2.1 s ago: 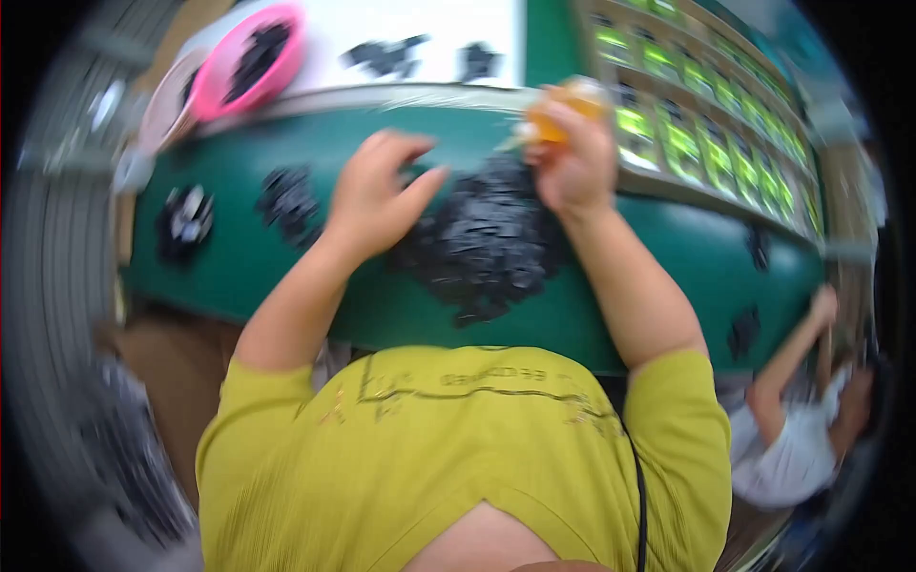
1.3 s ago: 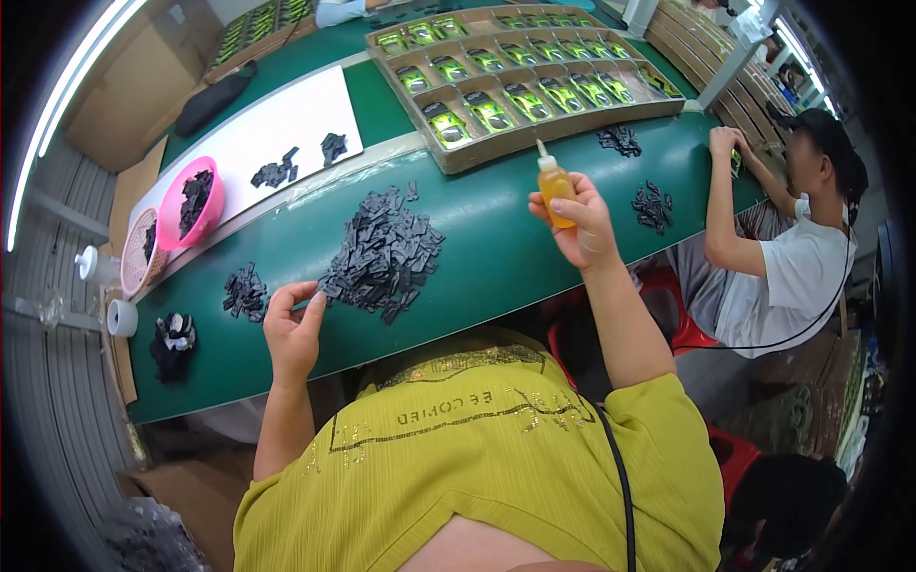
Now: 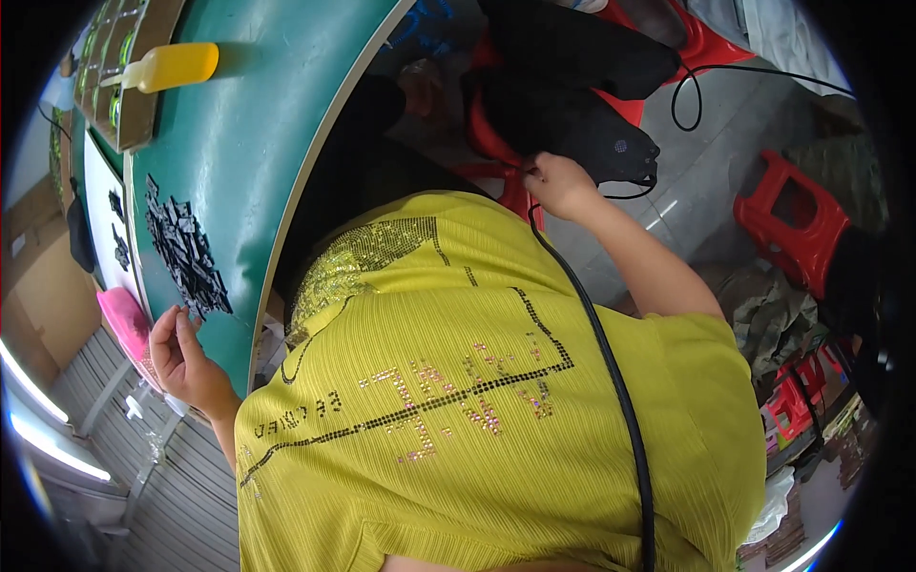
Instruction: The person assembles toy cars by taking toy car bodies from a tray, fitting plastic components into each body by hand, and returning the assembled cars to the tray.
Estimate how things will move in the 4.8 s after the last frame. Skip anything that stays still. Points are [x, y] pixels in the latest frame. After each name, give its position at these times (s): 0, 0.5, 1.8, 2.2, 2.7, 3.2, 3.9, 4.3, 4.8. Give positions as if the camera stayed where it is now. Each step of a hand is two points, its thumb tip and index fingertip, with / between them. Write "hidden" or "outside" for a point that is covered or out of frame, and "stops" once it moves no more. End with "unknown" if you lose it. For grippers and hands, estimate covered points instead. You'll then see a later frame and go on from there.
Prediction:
green toy car body: [38, 250] [38, 250] [38, 250] [51, 205] [130, 389] [161, 357] [157, 315] [159, 252] [175, 213]
left hand: [177, 318]/[173, 308] [189, 298]/[184, 290] [232, 317]/[226, 317] [234, 318]/[221, 316] [221, 232]/[188, 205] [264, 239]/[207, 194] [249, 242]/[196, 217] [257, 198]/[210, 184] [254, 190]/[211, 181]
right hand: [520, 175]/[526, 171] [531, 183]/[533, 170] [149, 67]/[139, 46] [122, 57]/[121, 9] [185, 170]/[193, 146] [222, 136]/[236, 128] [190, 65]/[204, 24] outside outside

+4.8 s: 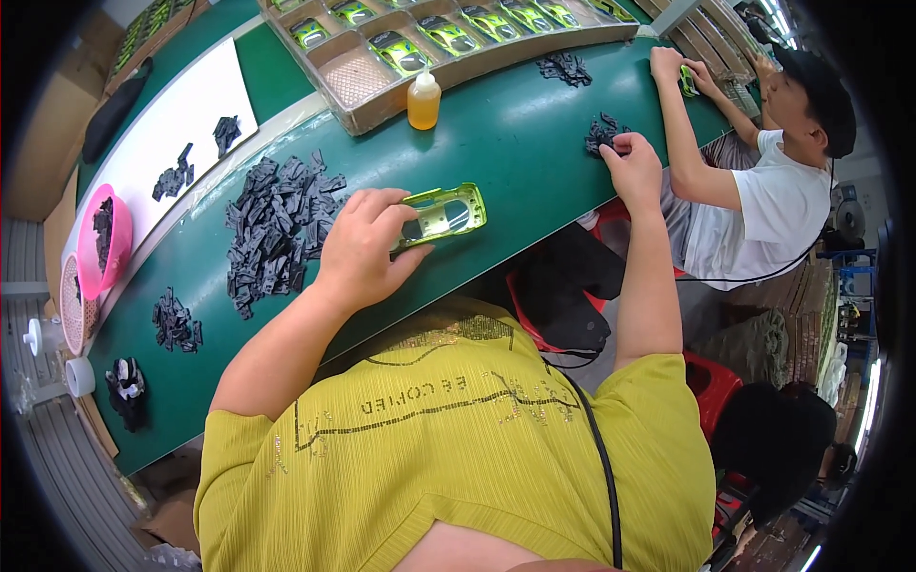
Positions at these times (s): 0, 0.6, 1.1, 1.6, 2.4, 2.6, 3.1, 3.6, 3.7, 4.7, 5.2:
green toy car body: [434, 217] [430, 221] [422, 218] [411, 228] [411, 228] [411, 228] [411, 228] [411, 228] [411, 228] [444, 207] [435, 222]
small black plastic part: hidden [613, 130] [634, 130] [649, 136] [612, 100] [585, 75] hidden hidden hidden [564, 135] [447, 200]
left hand: [420, 247]/[412, 215] [412, 250]/[407, 217] [409, 252]/[406, 208] [473, 50]/[466, 25] [462, 58]/[462, 55] [464, 54]/[460, 54] [471, 43]/[464, 41] [473, 54]/[463, 51] [471, 57]/[461, 54] [431, 232]/[439, 175] [411, 218]/[407, 196]
right hand: [607, 146]/[616, 142] [619, 136]/[622, 124] [631, 131]/[632, 127] [652, 123]/[649, 121] [608, 93]/[608, 93] [584, 81]/[587, 80] [565, 73]/[568, 71] [564, 82]/[567, 79] [565, 85]/[568, 82] [574, 131]/[567, 119] [461, 202]/[458, 194]

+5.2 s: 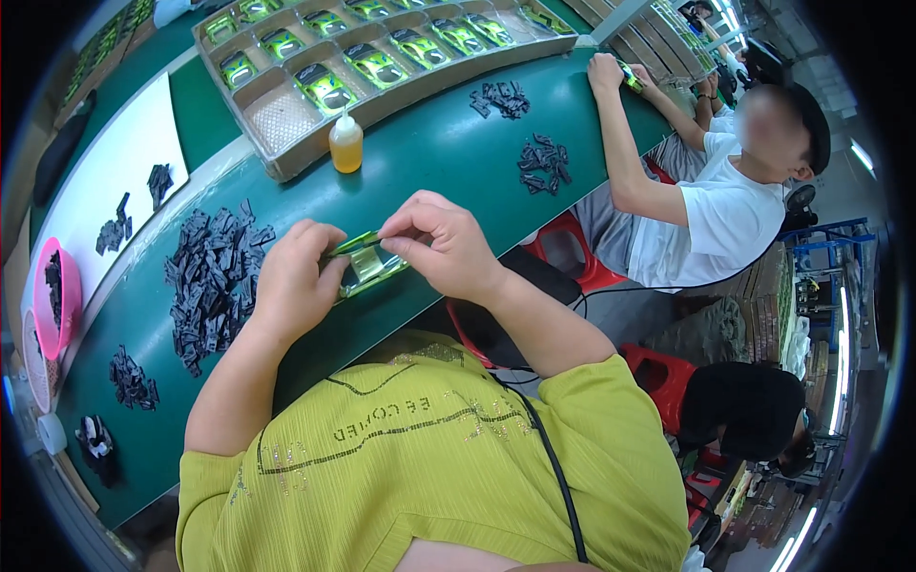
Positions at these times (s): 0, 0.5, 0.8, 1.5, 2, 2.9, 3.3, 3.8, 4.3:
green toy car body: [365, 265] [372, 255] [373, 257] [365, 251] [367, 250] stops
small black plastic part: [375, 242] [371, 240] [368, 239] [362, 236] [364, 234] [377, 243] [377, 253] [371, 264] hidden
left hand: [342, 262]/[337, 239] [339, 253]/[339, 234] [337, 259]/[337, 243] [350, 245]/[347, 230] [351, 244]/[349, 230] [363, 255]/[362, 248] [370, 277]/[374, 221] [368, 272]/[374, 219] [368, 274]/[364, 254]
right hand: [390, 242]/[386, 234] [547, 136]/[549, 134] [570, 144]/[571, 142] [383, 232]/[382, 229] [385, 225]/[382, 221] [388, 247]/[387, 236] [398, 245]/[388, 241] [393, 262]/[382, 259] [393, 258]/[382, 261]

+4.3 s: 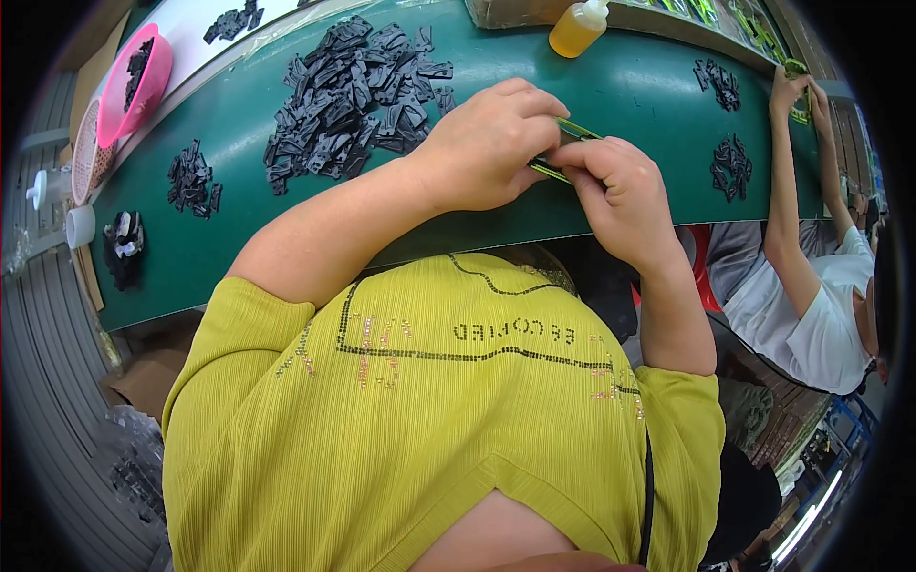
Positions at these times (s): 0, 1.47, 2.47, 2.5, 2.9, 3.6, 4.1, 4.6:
green toy car body: [564, 149] [555, 152] [555, 146] [555, 146] [560, 152] [545, 145] stops
small black plastic part: hidden hidden hidden hidden [716, 96] [547, 123] [548, 120] [554, 119]
left hand: [539, 168]/[549, 146] [535, 178]/[535, 166] [521, 140]/[530, 117] [520, 140]/[531, 118] [525, 132]/[542, 115] [527, 129]/[536, 114] [531, 128]/[536, 112] [538, 132]/[539, 113]
right hand: [576, 167]/[564, 163] [562, 185]/[566, 178] [693, 82]/[701, 84] [695, 84]/[703, 86] [723, 95]/[725, 89] [574, 131]/[571, 124] [574, 131]/[569, 125] [578, 123]/[574, 119]

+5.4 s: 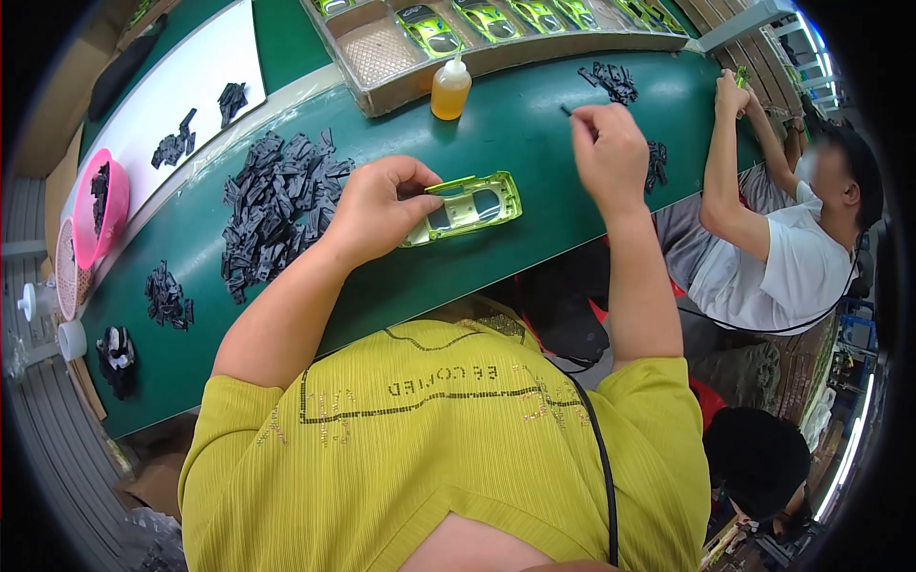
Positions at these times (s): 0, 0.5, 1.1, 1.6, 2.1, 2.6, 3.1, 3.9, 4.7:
green toy car body: [461, 209] [460, 211] [455, 204] [450, 205] [451, 203] [445, 207] [438, 206] [447, 206] [457, 205]
small black plastic part: hidden hidden [457, 195] [444, 189] [443, 185] [442, 189] [441, 189] [562, 125] [562, 125]
right hand: [571, 124]/[570, 120] [588, 75]/[586, 68] [484, 194]/[478, 186] [471, 188]/[465, 184] [467, 184]/[463, 181] [458, 187]/[460, 185] [452, 192]/[458, 190] [659, 161]/[663, 153] [587, 168]/[584, 147]

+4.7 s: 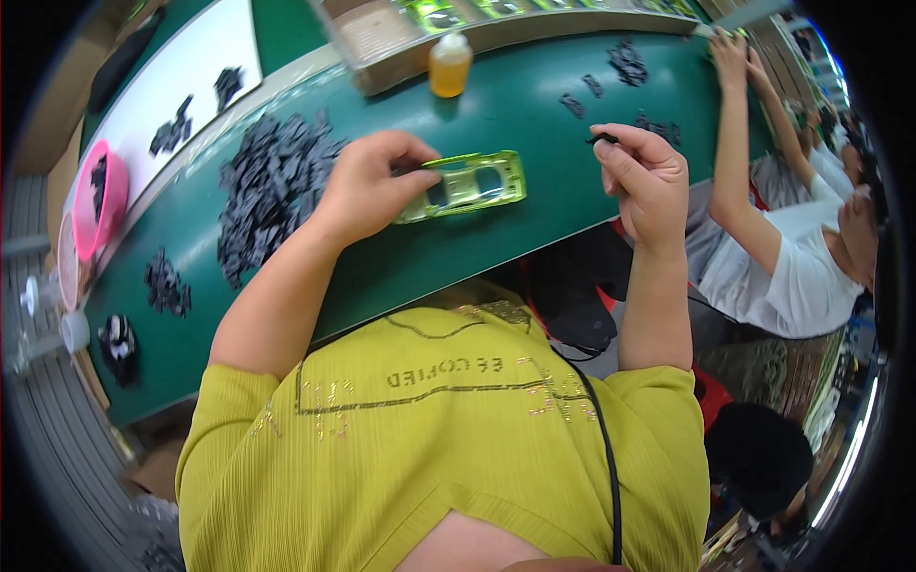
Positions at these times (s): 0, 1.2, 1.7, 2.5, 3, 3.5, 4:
green toy car body: [461, 187] [451, 184] [452, 195] [470, 172] [463, 172] [478, 232] [482, 262]
small black plastic part: [603, 139] [447, 161] [449, 171] [458, 151] [451, 149] hidden hidden
left hand: [431, 176]/[426, 160] [436, 175]/[440, 158] [434, 176]/[434, 163] [448, 199]/[451, 182] [450, 200]/[452, 178] [478, 227]/[474, 186] [468, 212]/[474, 212]
right hand: [599, 151]/[596, 129] [463, 162]/[468, 158] [471, 168]/[478, 163] [497, 199]/[495, 178] [503, 182]/[486, 163] [500, 194]/[496, 174] [499, 204]/[497, 192]

